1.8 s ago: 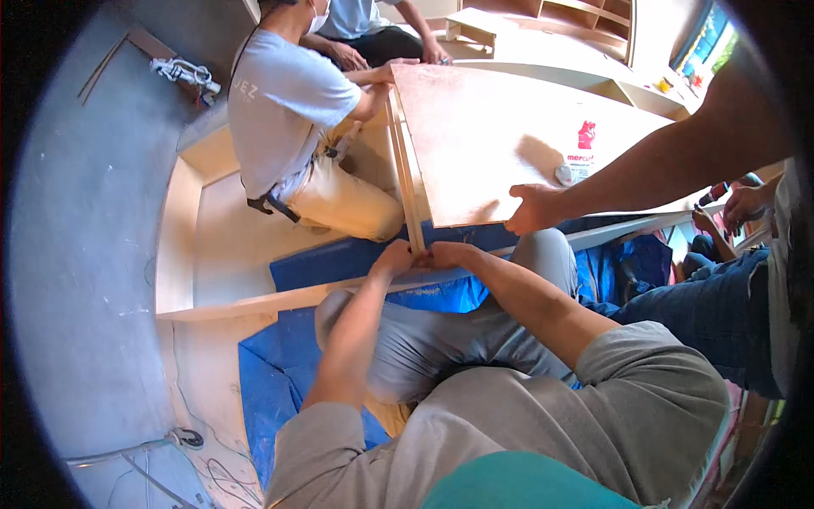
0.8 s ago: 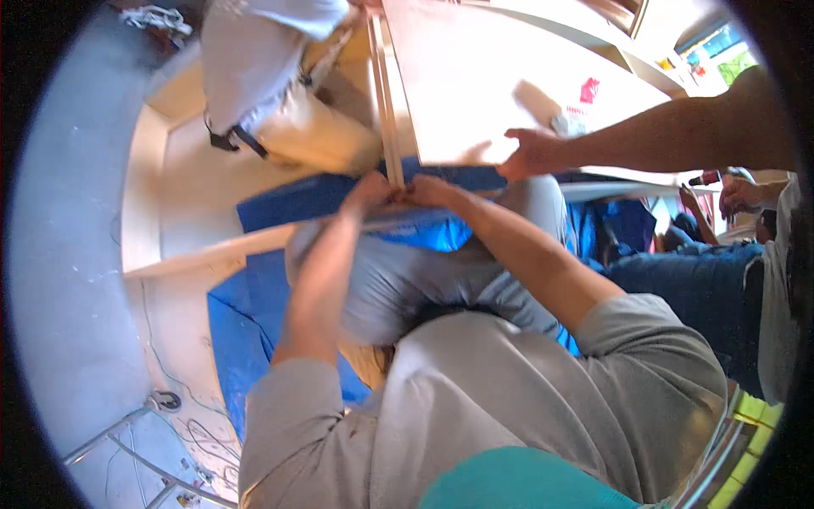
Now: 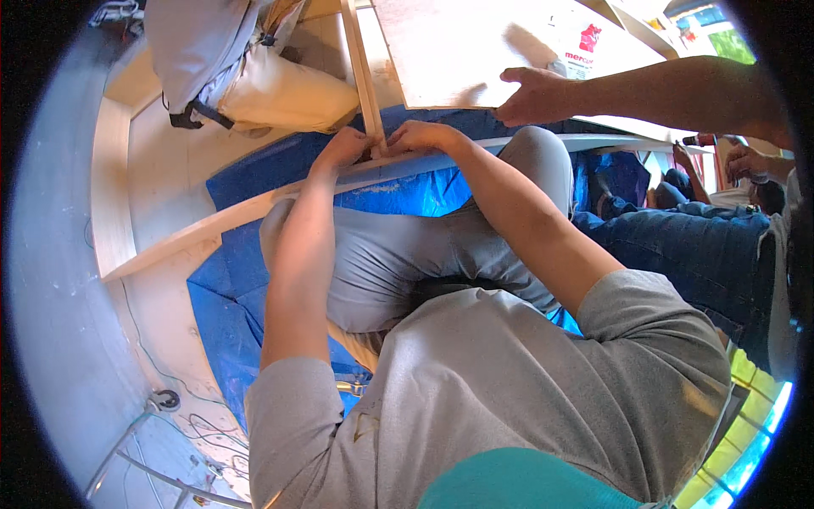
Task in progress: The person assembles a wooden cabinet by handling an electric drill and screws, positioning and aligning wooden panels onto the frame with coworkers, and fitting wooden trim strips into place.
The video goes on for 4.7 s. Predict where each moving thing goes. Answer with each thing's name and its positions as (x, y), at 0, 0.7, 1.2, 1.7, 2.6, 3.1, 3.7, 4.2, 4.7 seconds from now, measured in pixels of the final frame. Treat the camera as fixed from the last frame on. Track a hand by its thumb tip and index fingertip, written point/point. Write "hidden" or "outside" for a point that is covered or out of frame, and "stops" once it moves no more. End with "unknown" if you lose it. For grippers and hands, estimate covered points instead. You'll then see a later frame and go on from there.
wooden cross batten: (362, 70) (361, 64) (361, 62) (360, 57) (362, 63) (362, 62) (364, 55) stops
left hand: (380, 141)/(374, 155) (372, 132)/(371, 144) (371, 126)/(366, 144) (371, 124)/(368, 142) (374, 122)/(366, 142) (369, 123)/(363, 142) (370, 120)/(361, 143) (379, 122)/(366, 147) (379, 122)/(366, 145)
right hand: (388, 152)/(393, 153) (370, 155)/(385, 157) (370, 152)/(382, 155) (373, 154)/(384, 155) (383, 146)/(383, 153) (396, 146)/(390, 143) (377, 123)/(390, 137) (379, 123)/(393, 131) (376, 111)/(378, 126)

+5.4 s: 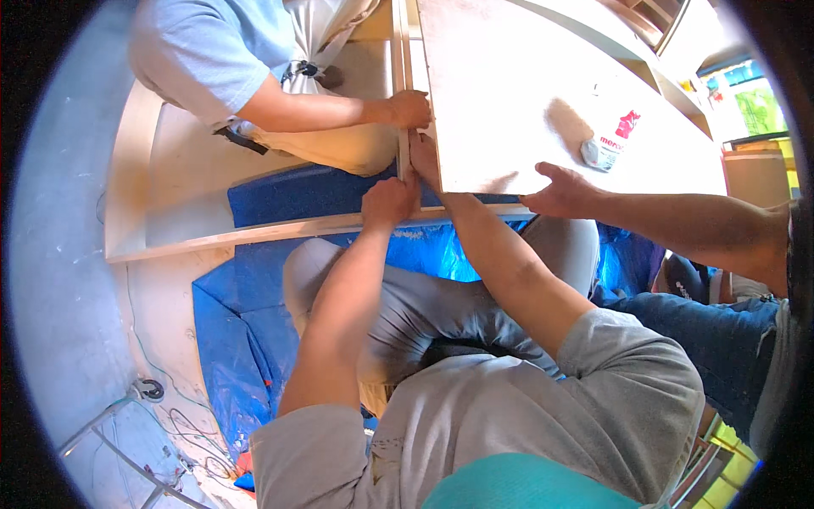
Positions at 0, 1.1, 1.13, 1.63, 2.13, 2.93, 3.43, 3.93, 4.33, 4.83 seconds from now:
long pale wooden strip: hidden hidden hidden (459, 318) (459, 318) (459, 318) (514, 302) (540, 212) (479, 142) (494, 143)
wooden cross batten: (402, 102) (406, 142) (407, 143) hidden hidden (394, 94) (398, 103) stops
left hand: (413, 172)/(399, 198) (420, 175)/(403, 201) (419, 176)/(402, 201) (388, 199)/(404, 184) (396, 185)/(393, 180) (398, 161)/(380, 179) (396, 163)/(379, 177) (401, 175)/(385, 185) (404, 170)/(388, 186) (401, 166)/(384, 180)
right hand: (415, 140)/(415, 146) (434, 159)/(436, 155) (434, 159)/(437, 155) (444, 218)/(449, 205) (465, 300)/(463, 300) (482, 321)/(483, 320) (531, 315)/(521, 304) (528, 240)/(529, 234) (483, 91)/(483, 82) (474, 267)/(469, 268)

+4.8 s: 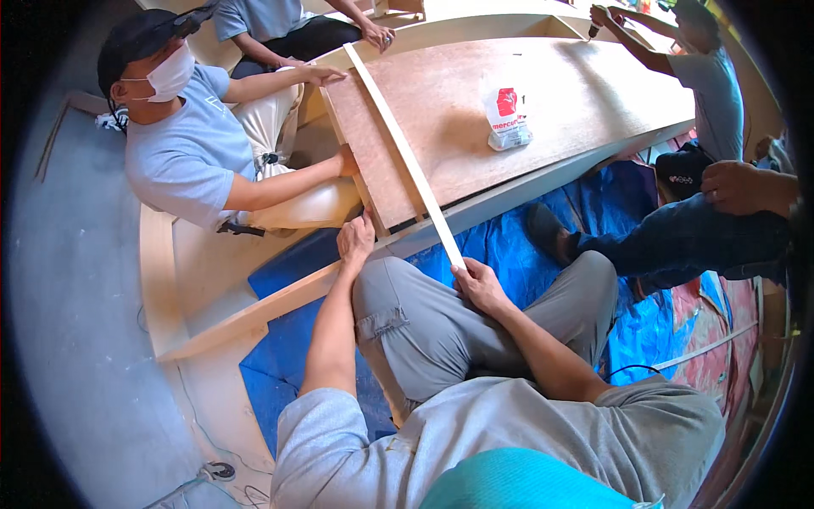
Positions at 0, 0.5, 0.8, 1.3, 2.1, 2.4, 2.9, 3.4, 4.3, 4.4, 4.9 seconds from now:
long pale wooden strip: (408, 155) (379, 133) (376, 136) (376, 136) (370, 139) (367, 140) (362, 135) (362, 145) (359, 158) stops
left hand: (368, 209)/(363, 227) (362, 207)/(363, 226) (362, 205)/(363, 225) (362, 205)/(362, 215) (358, 202)/(359, 214) (361, 203)/(360, 210) (362, 204)/(363, 213) (361, 204)/(361, 212) (350, 224)/(347, 237) stops
right hand: (452, 266)/(452, 270) (404, 216)/(406, 228) (401, 217)/(401, 226) (400, 220)/(400, 227) (398, 222)/(400, 228) (396, 219)/(398, 227) (394, 208)/(395, 216) (395, 220)/(381, 236) (393, 239)/(384, 237) (397, 238)/(387, 235) (430, 234)/(418, 236)

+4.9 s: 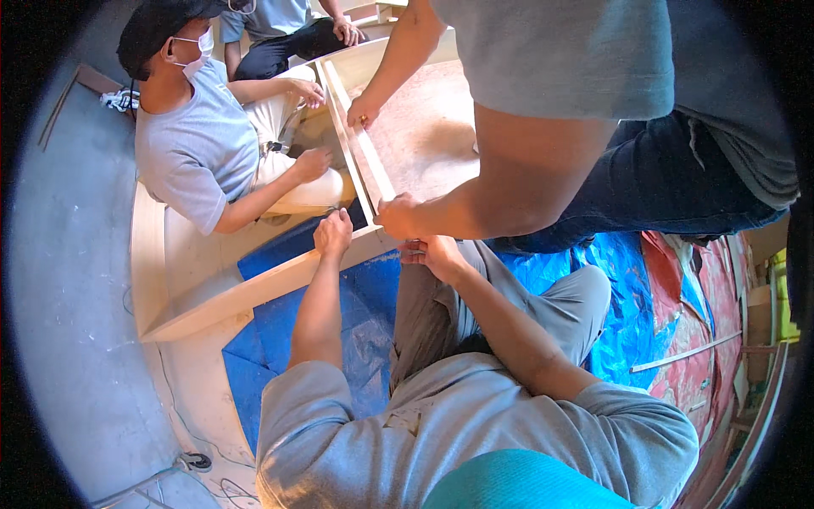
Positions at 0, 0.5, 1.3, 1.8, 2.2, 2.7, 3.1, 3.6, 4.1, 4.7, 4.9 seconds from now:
left hand: (344, 209)/(340, 220) (344, 208)/(340, 220) (346, 211)/(344, 217) (345, 212)/(343, 220) (345, 211)/(344, 219) (377, 199)/(367, 206) (395, 187)/(385, 188) (346, 216)/(340, 217) (347, 214)/(343, 213) (372, 178)/(376, 155) (385, 178)/(400, 159)
right hand: (417, 221)/(406, 224) (426, 220)/(415, 224) (435, 228)/(430, 232) (438, 229)/(432, 238) (438, 227)/(433, 237) (424, 247)/(416, 246) (449, 239)/(446, 241) (492, 267)/(488, 270) (495, 267)/(489, 271) (509, 269)/(501, 272) (518, 269)/(510, 272)

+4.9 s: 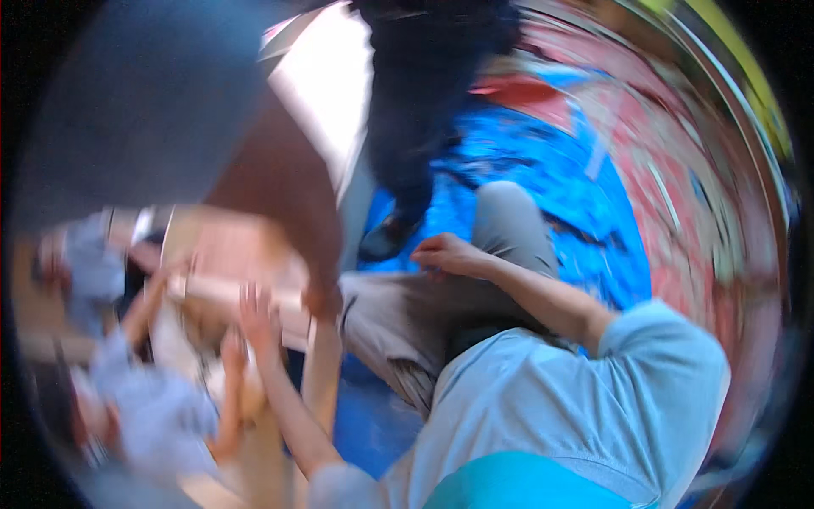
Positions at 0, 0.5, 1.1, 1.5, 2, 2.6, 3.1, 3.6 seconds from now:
long pale wooden strip: (248, 298) (340, 244) (519, 159) (746, 83) hidden hidden (770, 137) hidden
left hand: (275, 310)/(266, 289) (320, 271)/(329, 252) (490, 179)/(501, 160) (736, 101)/(727, 85) unknown
right hand: (416, 255)/(416, 262) (429, 228)/(437, 227) (491, 156)/(484, 163) (647, 370)/(641, 378) (705, 310)/(696, 312) (762, 248)/(760, 248) (760, 145)/(759, 148) unknown

